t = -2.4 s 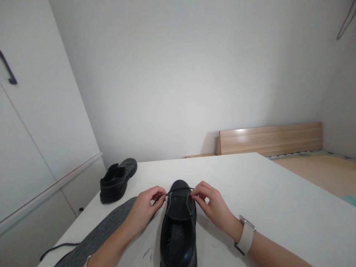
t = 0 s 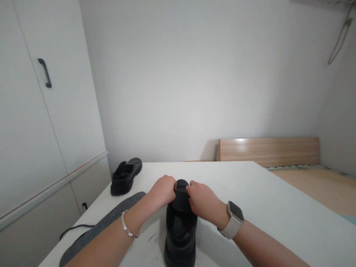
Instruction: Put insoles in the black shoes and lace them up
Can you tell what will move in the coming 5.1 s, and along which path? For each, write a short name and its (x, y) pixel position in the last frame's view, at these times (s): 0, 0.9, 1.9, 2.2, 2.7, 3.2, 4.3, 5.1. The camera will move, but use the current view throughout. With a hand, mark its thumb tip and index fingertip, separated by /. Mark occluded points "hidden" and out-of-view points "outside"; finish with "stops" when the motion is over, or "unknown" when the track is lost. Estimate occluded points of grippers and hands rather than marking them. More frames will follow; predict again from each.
black shoelace: (182, 190) (184, 195) (181, 182) (182, 180) (195, 176) (191, 165) (190, 171) (189, 200)
black leather shoe: (181, 221) (185, 238) (185, 238) (185, 238) (186, 233) (185, 229) (185, 223) (185, 223)
left hand: (170, 193)/(177, 194) (189, 177)/(176, 167) (174, 175)/(175, 175) (179, 160)/(181, 159) (186, 179)/(186, 187) (197, 197)/(193, 193) (202, 156)/(193, 149) (170, 125)/(163, 124)
right hand: (192, 198)/(188, 199) (186, 181)/(184, 178) (181, 179)/(182, 177) (183, 171)/(182, 170) (199, 114)/(200, 116) (187, 95)/(188, 96) (189, 85)/(190, 88) (237, 104)/(245, 105)

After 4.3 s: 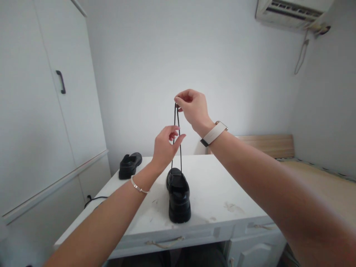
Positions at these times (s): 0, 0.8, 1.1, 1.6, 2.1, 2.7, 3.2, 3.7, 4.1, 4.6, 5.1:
black shoelace: (177, 145) (178, 163) (176, 170) stops
left hand: (183, 136)/(179, 133) (166, 120)/(162, 120) (128, 140)/(129, 138) (129, 161)/(129, 162) (166, 175)/(167, 178) (165, 176)/(168, 178) (167, 175)/(168, 178) (168, 175)/(169, 178) (170, 175)/(172, 177) (162, 179)/(170, 177) (167, 174)/(170, 177)
right hand: (175, 100)/(176, 101) (204, 108)/(207, 109) (225, 131)/(228, 135) (220, 160)/(220, 163) (188, 173)/(188, 175) (185, 173)/(183, 176) (185, 174)/(182, 178) (185, 175)/(183, 178) (183, 175)/(182, 176) (190, 184)/(180, 175) (187, 175)/(181, 177)

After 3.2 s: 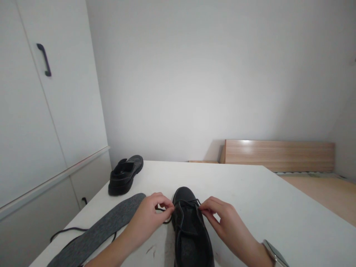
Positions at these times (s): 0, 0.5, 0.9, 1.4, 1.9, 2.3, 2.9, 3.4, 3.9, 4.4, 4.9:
black shoelace: (187, 202) (189, 202) (191, 201) (189, 200) (188, 201) (186, 200) (200, 183) (206, 165) (201, 161) (196, 179) (199, 172)
black leather shoe: (190, 229) (190, 229) (190, 229) (183, 229) (187, 244) (189, 251) (190, 245) stops
left hand: (173, 208)/(175, 213) (175, 208)/(177, 213) (179, 210)/(181, 212) (166, 214)/(178, 208) (173, 207)/(179, 212) (177, 192)/(179, 195) (201, 138)/(201, 138) (210, 132)/(202, 135) (203, 153)/(206, 148) (200, 160)/(207, 155) (204, 159)/(211, 156)
right hand: (203, 210)/(199, 216) (204, 211)/(201, 217) (202, 215)/(199, 215) (211, 229)/(195, 205) (207, 212)/(197, 213) (203, 212)/(195, 212) (218, 141)/(219, 141) (204, 137)/(205, 137) (203, 152)/(204, 143) (197, 197)/(195, 203) (198, 171)/(190, 174)

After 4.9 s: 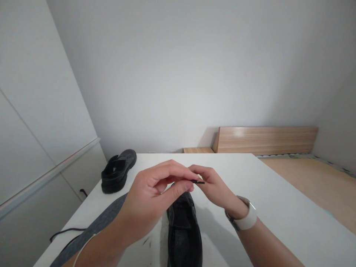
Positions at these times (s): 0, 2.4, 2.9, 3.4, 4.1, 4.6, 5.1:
black shoelace: (188, 188) (181, 201) (182, 204) (179, 197) (178, 196) (178, 198) (176, 198)
black leather shoe: (184, 230) (184, 230) (184, 230) (184, 230) (182, 215) (182, 213) (183, 221)
right hand: (188, 179)/(180, 184) (258, 194)/(255, 197) (268, 181)/(268, 189) (210, 191)/(209, 199) (194, 224)/(195, 228) (198, 228)/(199, 229) (202, 211)/(194, 212)

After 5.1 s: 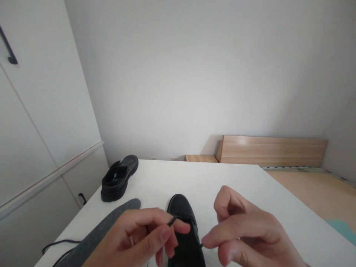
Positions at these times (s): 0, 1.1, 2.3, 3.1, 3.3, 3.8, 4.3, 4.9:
black shoelace: (182, 223) (189, 219) (186, 220) (184, 221) (186, 219) (188, 223) (190, 218) (185, 226)
right hand: (213, 245)/(203, 244) (242, 201)/(235, 204) (201, 229)/(194, 224) (194, 228)/(186, 231) (194, 210)/(191, 217) (188, 209)/(189, 215) (187, 218)/(187, 215) (225, 209)/(222, 214)

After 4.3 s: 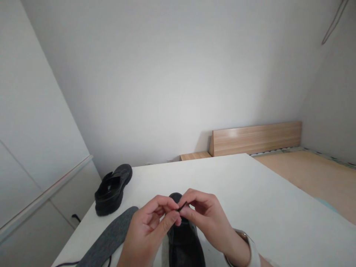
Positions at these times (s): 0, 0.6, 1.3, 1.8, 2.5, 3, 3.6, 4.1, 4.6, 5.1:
black shoelace: (181, 210) (180, 220) (181, 220) (180, 220) (181, 225) (185, 222) (182, 218) (185, 218) (182, 222) (182, 220)
left hand: (176, 210)/(177, 207) (136, 218)/(140, 220) (165, 235)/(170, 239) (168, 234)/(176, 234) (173, 232)/(180, 237) (187, 218)/(188, 223) (185, 219)/(188, 235) (183, 232)/(190, 229) (166, 232)/(163, 240) (186, 214)/(183, 221)
right hand: (178, 210)/(178, 208) (213, 197)/(213, 202) (202, 227)/(194, 234) (196, 227)/(189, 236) (193, 228)/(186, 235) (185, 221)/(185, 224) (192, 224)/(183, 224) (188, 216)/(182, 221) (202, 211)/(205, 217) (180, 222)/(183, 224)

